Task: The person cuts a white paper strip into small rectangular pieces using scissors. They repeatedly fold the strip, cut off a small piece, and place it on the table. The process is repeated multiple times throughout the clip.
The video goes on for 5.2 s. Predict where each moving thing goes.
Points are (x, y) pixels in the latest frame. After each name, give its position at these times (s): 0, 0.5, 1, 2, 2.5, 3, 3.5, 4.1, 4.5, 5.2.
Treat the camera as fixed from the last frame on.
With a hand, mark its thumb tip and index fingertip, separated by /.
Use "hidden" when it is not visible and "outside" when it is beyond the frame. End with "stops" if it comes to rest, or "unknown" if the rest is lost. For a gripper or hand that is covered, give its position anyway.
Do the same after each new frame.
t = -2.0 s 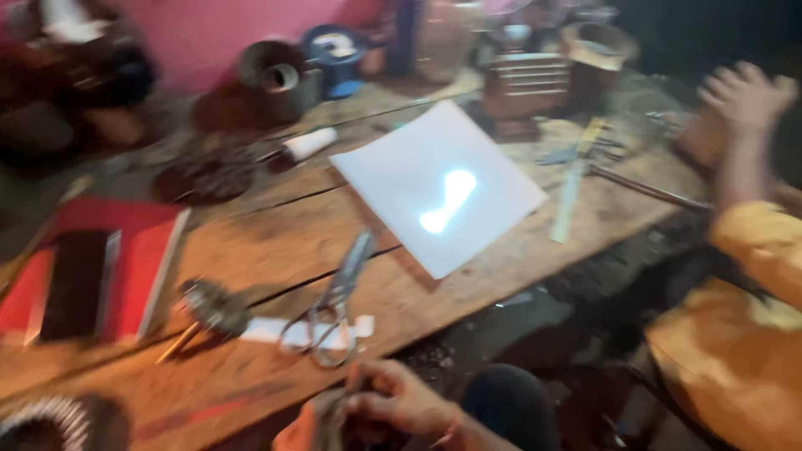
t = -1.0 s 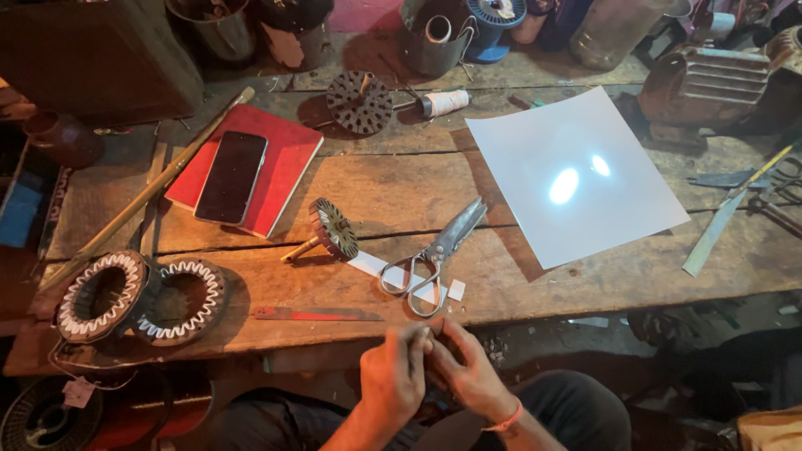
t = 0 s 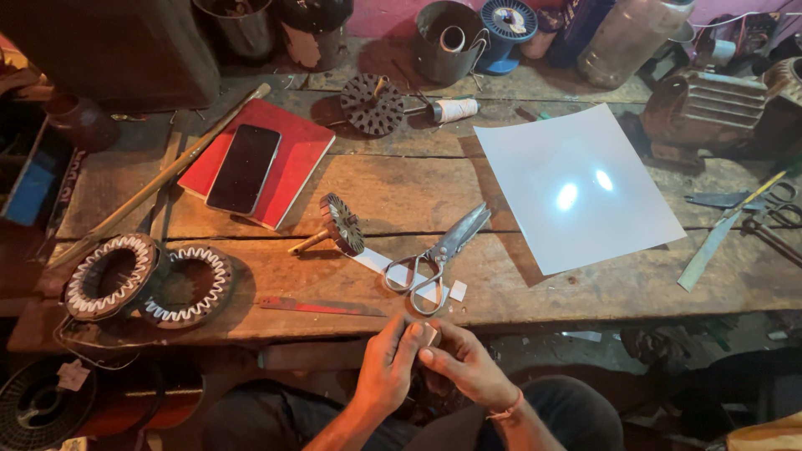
red hacksaw blade: (322, 308) (322, 308) (313, 306) (296, 301) (286, 330) (293, 360) (281, 347) (275, 324) (279, 309) (279, 301)
small white paper piece: (430, 335) (432, 318) (372, 311) (367, 299) (361, 302) (361, 311) (360, 307) (363, 302) stops
left hand: (417, 328)/(423, 335) (408, 340)/(396, 330) (344, 367)/(362, 346) (351, 303)/(361, 286) (349, 332)/(358, 304) (357, 364)/(369, 338) (339, 344)/(353, 320) (344, 310)/(348, 298) stops
right hand: (429, 352)/(417, 341) (435, 327)/(436, 318) (384, 328)/(378, 316) (388, 337)/(371, 316) (392, 340)/(372, 308) (391, 340)/(361, 306) (393, 344)/(366, 308) (391, 346)/(368, 314) (388, 344)/(367, 312) (387, 340)/(364, 314)

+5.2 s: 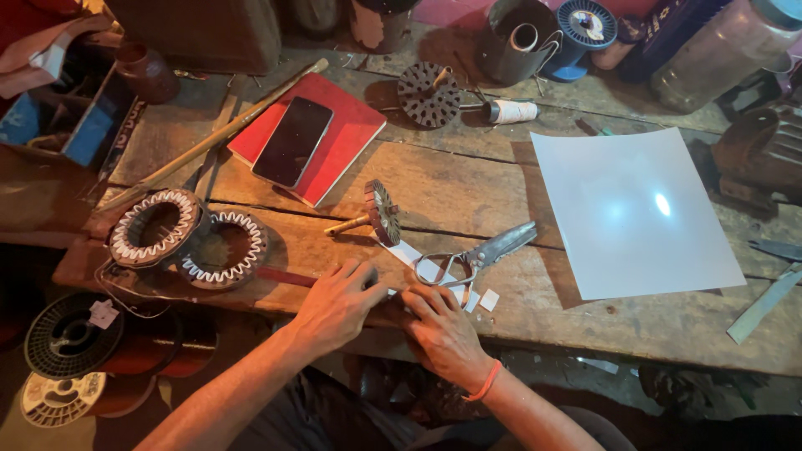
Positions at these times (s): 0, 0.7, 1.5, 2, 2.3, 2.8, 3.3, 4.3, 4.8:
red hacksaw blade: (311, 283) (306, 294) (320, 306) (293, 299) stops
small white paper piece: (391, 292) (385, 297) (405, 307) (418, 314) (410, 309) (370, 253) (375, 240) stops
left hand: (371, 303)/(380, 293) (364, 319)/(383, 297) (385, 316)/(396, 293) (401, 323)/(405, 316) (397, 324)/(403, 301) (372, 259)/(363, 249) (366, 235)/(359, 228) (371, 240)/(359, 222) (369, 245)/(354, 207)
right hand: (411, 340)/(392, 310) (415, 345)/(402, 316) (413, 328)/(416, 320) (427, 313)/(422, 304) (422, 307)/(419, 302) (397, 259)/(407, 238) (385, 251)/(392, 236) stops

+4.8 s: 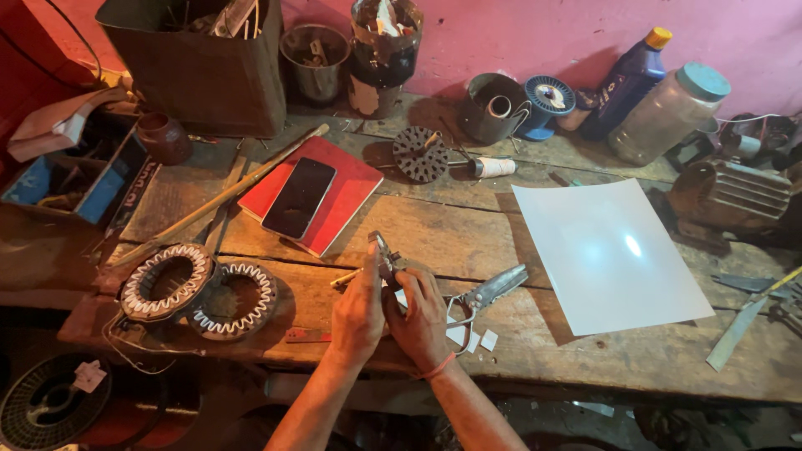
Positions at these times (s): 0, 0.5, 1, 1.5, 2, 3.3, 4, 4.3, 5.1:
large metal scissors: (475, 299) (475, 299) (475, 299) (479, 303) (486, 281) (486, 274) stops
long white paper strip: (454, 331) (454, 331) (454, 331) (454, 331) (518, 361) (509, 364) (476, 350) (479, 338) (466, 340)
small white paper piece: (489, 340) (489, 340) (498, 339) (511, 346) (524, 354) (504, 363) (466, 371) stops
left hand: (378, 285)/(368, 249) (373, 284)/(362, 254) (437, 353)/(441, 326) (453, 348)/(456, 336) (464, 331)/(476, 304) (498, 408)/(490, 366) (454, 360)/(455, 361) (465, 370)/(465, 364) (460, 367)/(459, 363)
right hand: (388, 292)/(397, 273) (405, 284)/(408, 269) (502, 374)/(505, 334) (503, 380)/(496, 361) (522, 359)/(530, 336) (516, 367)/(510, 369) (476, 378)/(477, 358) (479, 373)/(477, 359) (480, 373)/(471, 358)

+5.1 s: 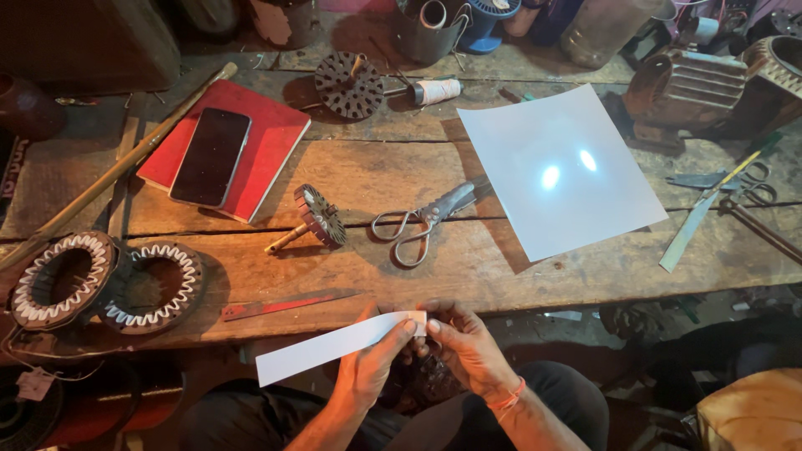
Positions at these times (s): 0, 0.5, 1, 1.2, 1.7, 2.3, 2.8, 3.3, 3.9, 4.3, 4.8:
large metal scissors: (430, 214) (430, 214) (430, 214) (434, 217) (432, 299) (430, 372) (434, 335) (433, 331) (432, 326) (413, 312) (402, 278)
long white paper strip: (340, 346) (340, 344) (378, 320) (436, 277) (453, 267) (392, 273) (391, 280) (388, 280) (384, 276) (373, 267) (373, 267)
small white paper piece: (417, 322) (417, 320) (462, 317) (506, 295) (517, 287) (453, 281) (451, 288) (450, 289) (448, 284) (451, 287) (449, 305)
left hand: (407, 325)/(409, 318) (407, 323)/(407, 317) (443, 345)/(441, 320) (414, 268)/(418, 250) (418, 345)/(408, 308) (426, 422)/(412, 364) (424, 382)/(411, 313) (425, 383)/(410, 311) (425, 385)/(410, 308) (425, 375)/(415, 313) (436, 323)/(394, 258)
right hand: (433, 323)/(423, 308) (431, 323)/(422, 309) (470, 322)/(480, 330) (514, 303)/(519, 310) (527, 296)/(531, 301) (456, 284)/(463, 291) (452, 289)/(458, 297) (454, 294)/(461, 298) (453, 288)/(451, 286) (457, 289)/(461, 292) (455, 307)/(457, 309)

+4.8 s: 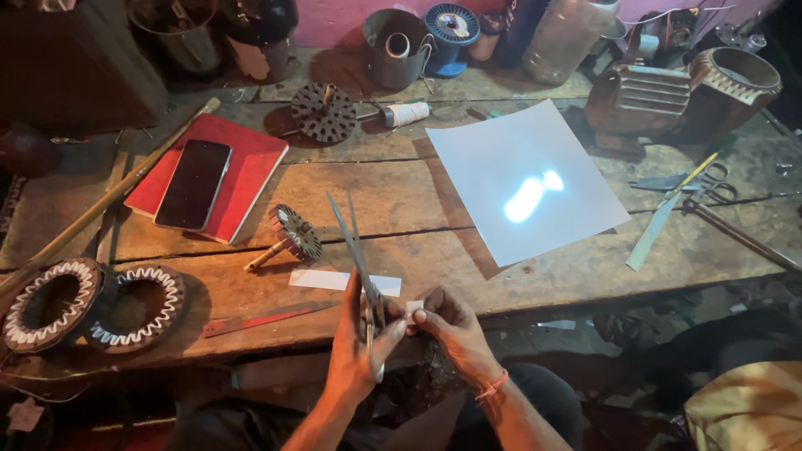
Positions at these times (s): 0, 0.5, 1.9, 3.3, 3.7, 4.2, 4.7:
large metal scissors: (370, 288) (411, 256) (424, 342) (424, 340) (405, 332) (392, 249) (385, 236)
small white paper piece: (415, 311) (464, 269) (423, 279) stops
small white paper piece: hidden hidden (442, 291) (442, 291) (439, 292) (434, 292) (407, 326)
left hand: (400, 326)/(360, 269) (410, 280)/(402, 226) (408, 391)/(403, 321) (404, 392)/(404, 323) (416, 378)/(393, 312) (385, 301)/(378, 259) (399, 330)/(395, 321)
right hand: (419, 312)/(423, 314) (463, 280)/(469, 279) (446, 294)/(449, 276) (445, 293)/(446, 277) (443, 291)/(445, 276) (442, 297)/(443, 281) (416, 324)/(403, 324)

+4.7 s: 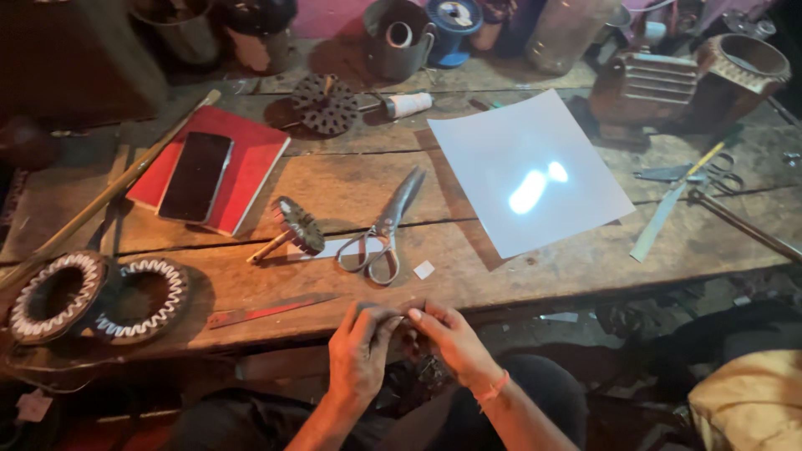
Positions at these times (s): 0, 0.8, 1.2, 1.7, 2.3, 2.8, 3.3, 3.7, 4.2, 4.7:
small white paper piece: (406, 317) (377, 344) (392, 340) hidden hidden (382, 355) (383, 343) (384, 331) stops
left hand: (398, 321)/(393, 313) (374, 336)/(372, 334) (378, 350)/(381, 342) (371, 355)/(369, 348) (369, 348)/(364, 342) (372, 341)/(374, 361) (374, 335)/(377, 355) (371, 339)/(378, 344) (371, 336)/(371, 322) (376, 338)/(376, 336)
right hand: (415, 315)/(402, 316) (393, 342)/(391, 342) (393, 348)/(398, 348) (388, 352)/(388, 350) (383, 354)/(386, 353) (393, 342)/(394, 355) (388, 350)/(394, 356) (383, 345)/(386, 350) (394, 333)/(391, 329) (393, 341)/(389, 340)

